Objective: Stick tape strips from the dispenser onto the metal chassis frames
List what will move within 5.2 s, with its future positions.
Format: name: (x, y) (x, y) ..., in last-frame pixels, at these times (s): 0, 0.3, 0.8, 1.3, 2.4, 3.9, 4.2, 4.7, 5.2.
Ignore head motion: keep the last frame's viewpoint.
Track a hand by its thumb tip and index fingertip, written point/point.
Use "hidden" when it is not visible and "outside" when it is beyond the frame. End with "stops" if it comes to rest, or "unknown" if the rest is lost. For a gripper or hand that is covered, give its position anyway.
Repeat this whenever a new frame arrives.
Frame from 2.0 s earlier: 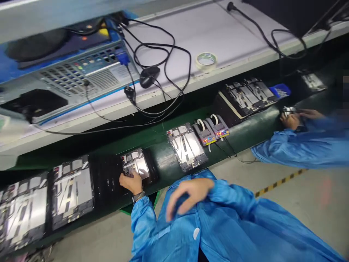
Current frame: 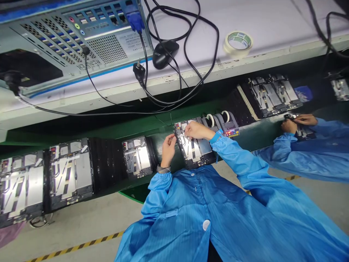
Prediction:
white tape strip: (183, 134) (183, 134) (183, 134) (183, 135) (189, 135) (191, 132) (191, 132) (191, 132) hidden
left hand: (175, 137)/(175, 135) (178, 136)/(176, 134) (179, 135)/(177, 133) (180, 137)/(178, 133) (191, 148)/(192, 139) (200, 153)/(198, 140) (200, 153)/(198, 140) (199, 152)/(199, 141) (180, 135)/(173, 128)
right hand: (186, 134)/(187, 137) (187, 135)/(187, 138) (187, 134)/(187, 137) (187, 135)/(187, 137) (193, 133)/(194, 135) (196, 131)/(196, 132) (196, 131)/(198, 132) (190, 131)/(199, 128) unknown

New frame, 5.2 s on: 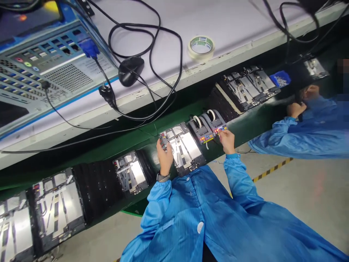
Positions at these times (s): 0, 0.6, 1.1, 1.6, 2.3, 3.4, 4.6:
white tape strip: hidden (219, 136) (219, 137) (220, 137) (219, 137) (184, 108) (175, 109)
left hand: (168, 144)/(160, 139) (166, 145)/(162, 140) (166, 145)/(162, 141) (166, 145)/(161, 141) (164, 143)/(158, 137) (184, 130)/(179, 124) (185, 130)/(179, 125)

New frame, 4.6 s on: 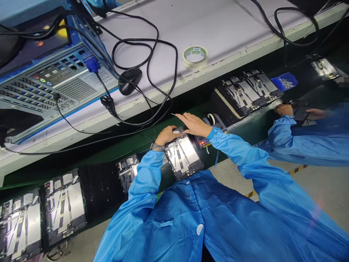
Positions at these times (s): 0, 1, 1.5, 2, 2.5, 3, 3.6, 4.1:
white tape strip: (173, 114) (178, 110) (170, 120) (170, 121) (169, 120) (181, 111) (164, 126) (153, 130)
left hand: (183, 134)/(178, 129) (182, 135)/(178, 130) (182, 135)/(178, 130) (182, 135)/(178, 130) (182, 135)/(178, 130) (182, 134)/(178, 129) (161, 136)/(162, 130) (163, 145)/(159, 138)
right hand: (183, 133)/(175, 114) (186, 126)/(178, 113) (183, 132)/(173, 123) (183, 133)/(172, 123) (182, 136)/(172, 122) (183, 131)/(181, 113) (171, 144)/(166, 128) (165, 142)/(154, 132)

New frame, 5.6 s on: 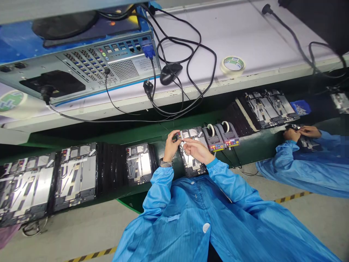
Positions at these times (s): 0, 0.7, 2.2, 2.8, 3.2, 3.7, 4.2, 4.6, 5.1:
metal chassis frame: (195, 152) (195, 152) (195, 152) (195, 152) (195, 152) (195, 151) (161, 164) (138, 165) (138, 163)
white tape strip: (183, 141) (183, 141) (184, 137) (185, 139) (190, 138) hidden hidden hidden hidden
left hand: (180, 140)/(180, 131) (181, 140)/(181, 135) (181, 140)/(182, 136) (181, 137)/(182, 136) (182, 139)/(182, 136) (187, 156)/(180, 146) (150, 167)/(147, 160) (130, 163)/(125, 163) (132, 161)/(124, 162)
right hand: (187, 144)/(183, 140) (188, 141)/(183, 140) (190, 141)/(182, 138) (192, 141)/(184, 139) (203, 138)/(197, 135) (207, 156)/(207, 146) (174, 178)/(173, 160) (143, 175)/(149, 161) (145, 177)/(148, 163)

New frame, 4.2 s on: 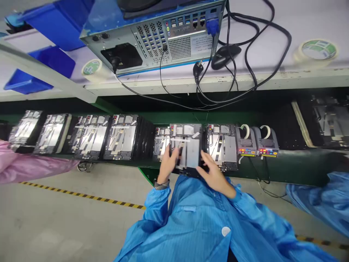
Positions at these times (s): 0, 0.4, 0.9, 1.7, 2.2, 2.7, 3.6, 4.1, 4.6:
metal chassis frame: (186, 149) (164, 145) stops
white tape strip: hidden (241, 160) (241, 160) (241, 160) (243, 158) (249, 158) (210, 135) stops
left hand: (177, 148)/(175, 142) (158, 140)/(153, 139) (159, 139)/(152, 138) (195, 138)/(195, 136) (191, 142)/(190, 140) (196, 141)/(196, 140) (207, 135)/(206, 135) stops
right hand: (197, 166)/(199, 149) (166, 154)/(173, 144) (168, 156)/(173, 145) (258, 160)/(255, 160) (243, 158)/(243, 159) (250, 158)/(249, 160) (215, 137)/(216, 140) stops

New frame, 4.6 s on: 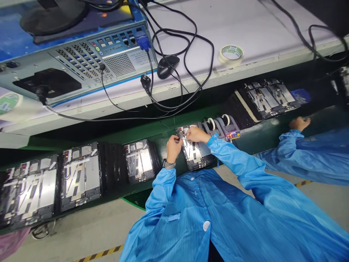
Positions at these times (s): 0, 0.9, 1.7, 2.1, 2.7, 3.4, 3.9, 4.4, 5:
white tape strip: (184, 137) (187, 136) (191, 135) (191, 135) (191, 135) (191, 135) (190, 135) (190, 135) hidden
left hand: (182, 139)/(179, 139) (182, 140)/(179, 138) (200, 153)/(198, 142) stops
right hand: (188, 138)/(189, 140) (191, 138)/(193, 139) (194, 135)/(196, 137) (195, 135)/(196, 137) (195, 135)/(196, 138) (195, 135)/(197, 138) (195, 135)/(197, 137) (193, 135)/(198, 135) (207, 132)/(212, 136)

